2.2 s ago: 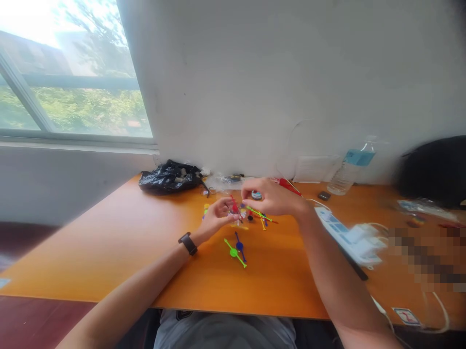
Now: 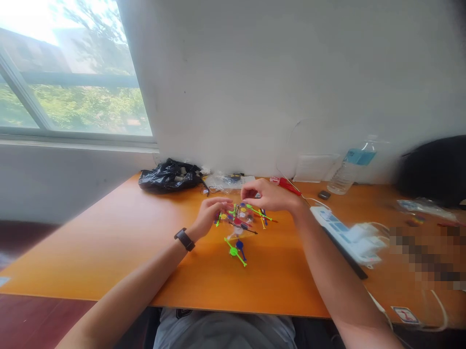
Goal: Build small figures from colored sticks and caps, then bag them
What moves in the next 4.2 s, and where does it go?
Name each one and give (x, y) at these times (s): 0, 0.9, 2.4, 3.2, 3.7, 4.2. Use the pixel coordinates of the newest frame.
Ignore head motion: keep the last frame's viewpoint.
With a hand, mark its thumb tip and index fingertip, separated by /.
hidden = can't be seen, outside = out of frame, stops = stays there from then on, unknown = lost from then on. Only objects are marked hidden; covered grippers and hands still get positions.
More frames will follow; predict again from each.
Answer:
clear plastic bag with colored pieces: (237, 222) (240, 211) stops
left hand: (229, 202)/(232, 205) (232, 205)/(231, 201) (243, 222)/(244, 214) (242, 220)/(241, 216) (242, 221)/(242, 216) (240, 214)/(242, 215)
right hand: (249, 202)/(247, 204) (249, 195)/(246, 196) (247, 194)/(246, 194) (247, 195)/(247, 196) (247, 194)/(247, 196) (249, 192)/(252, 194)

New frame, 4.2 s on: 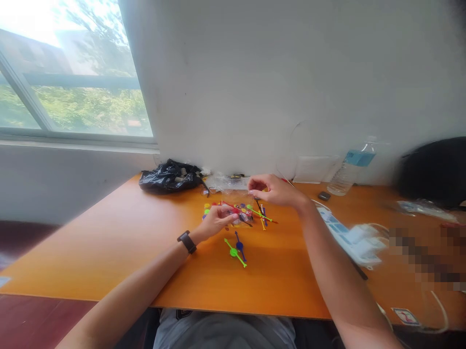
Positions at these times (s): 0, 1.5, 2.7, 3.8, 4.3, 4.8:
green stick-and-cap figure: (234, 252) (234, 252) (234, 252) (234, 252) (232, 235) (229, 211)
right hand: (250, 193)/(252, 195) (247, 194)/(249, 196) (248, 194)/(249, 197) (238, 259)/(236, 258) unknown

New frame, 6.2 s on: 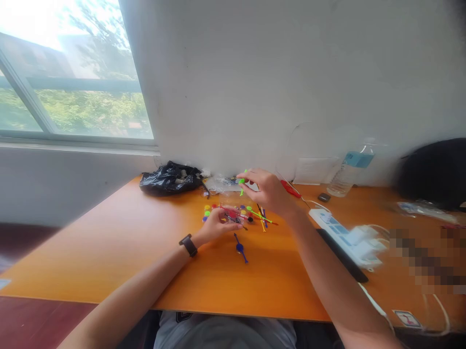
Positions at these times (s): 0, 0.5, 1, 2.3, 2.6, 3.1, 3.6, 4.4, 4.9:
green stick-and-cap figure: (242, 181) (240, 187) (235, 186) (241, 181) (240, 184) (238, 184) (240, 192) (243, 213) (240, 216)
right hand: (244, 184)/(237, 182) (242, 191)/(234, 188) (239, 193)/(232, 189) (245, 189)/(235, 184) (243, 190)/(232, 187) (243, 192)/(228, 189) (247, 193)/(236, 194) (241, 202)/(242, 209) (237, 211)/(228, 213)

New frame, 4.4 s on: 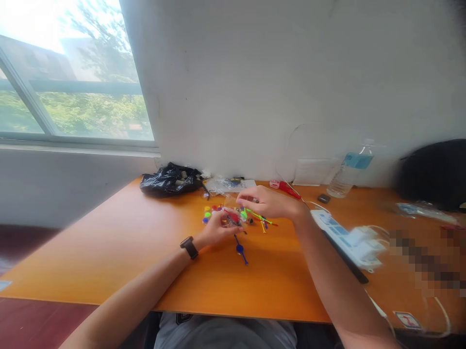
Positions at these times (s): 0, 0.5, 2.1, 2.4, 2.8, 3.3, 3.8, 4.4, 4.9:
green stick-and-cap figure: (243, 214) (240, 218) (231, 216) (232, 217) (234, 218) (234, 220) stops
blue stick-and-cap figure: (240, 249) (240, 249) (235, 252) (232, 206) (239, 184) (237, 193) (242, 207) (241, 206) (234, 206)
left hand: (243, 229)/(241, 221) (244, 230)/(243, 225) (232, 207)/(232, 213) (237, 213)/(237, 220) (240, 216)/(240, 223) (243, 222)/(242, 227) (245, 226)/(244, 226) (244, 226)/(243, 220) (244, 226)/(242, 219)
right hand: (241, 204)/(242, 211) (238, 212)/(229, 214) (240, 266)/(235, 266) (236, 209)/(226, 211) (240, 189)/(235, 187) (239, 194)/(234, 194) (243, 198)/(241, 203) (244, 202)/(242, 207) (242, 210)/(236, 216)

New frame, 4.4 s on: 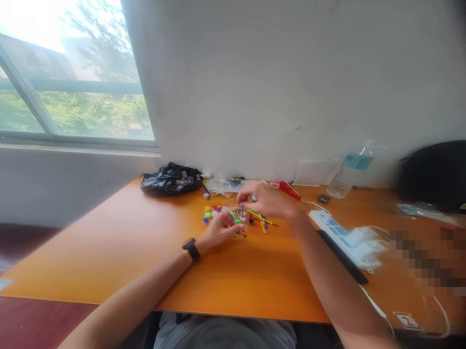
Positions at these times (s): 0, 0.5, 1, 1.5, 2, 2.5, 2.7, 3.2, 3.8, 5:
clear plastic bag with colored pieces: (234, 222) (235, 225) (235, 229) (235, 221) (233, 237) (236, 240) (235, 232) (235, 240) (230, 249) (234, 251)
blue stick-and-cap figure: (242, 207) (235, 206) (235, 215) hidden hidden hidden hidden hidden hidden hidden
left hand: (245, 226)/(244, 220) (244, 226)/(242, 219) (241, 218)/(241, 218) (239, 211)/(240, 221) (231, 220)/(232, 218) (235, 230)/(235, 223) (234, 226)/(235, 226) (231, 220)/(234, 227) (230, 222)/(230, 208) (230, 221)/(229, 216)
right hand: (244, 203)/(242, 208) (242, 210)/(236, 217) (244, 217)/(243, 221) (244, 215)/(245, 194) (243, 221)/(244, 226) (241, 224)/(241, 228) (242, 225)/(242, 229) (245, 218)/(245, 224) (244, 220)/(245, 217) (245, 221)/(245, 218)

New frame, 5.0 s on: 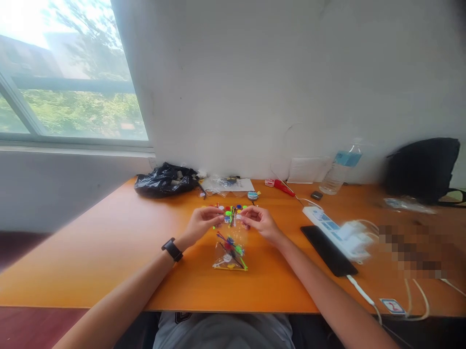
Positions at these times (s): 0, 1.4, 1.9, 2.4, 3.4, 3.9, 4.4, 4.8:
left hand: (226, 218)/(225, 214) (224, 217)/(224, 216) (229, 221)/(228, 216) (231, 225)/(229, 228) (227, 221)/(226, 220) (225, 219)/(225, 220) (229, 224)/(229, 222) (231, 227)/(228, 230)
right hand: (240, 218)/(241, 216) (244, 217)/(241, 219) (235, 224)/(235, 222) (234, 225)/(233, 229) (240, 224)/(239, 220) (245, 219)/(240, 218) (233, 224)/(233, 224) (236, 225)/(238, 229)

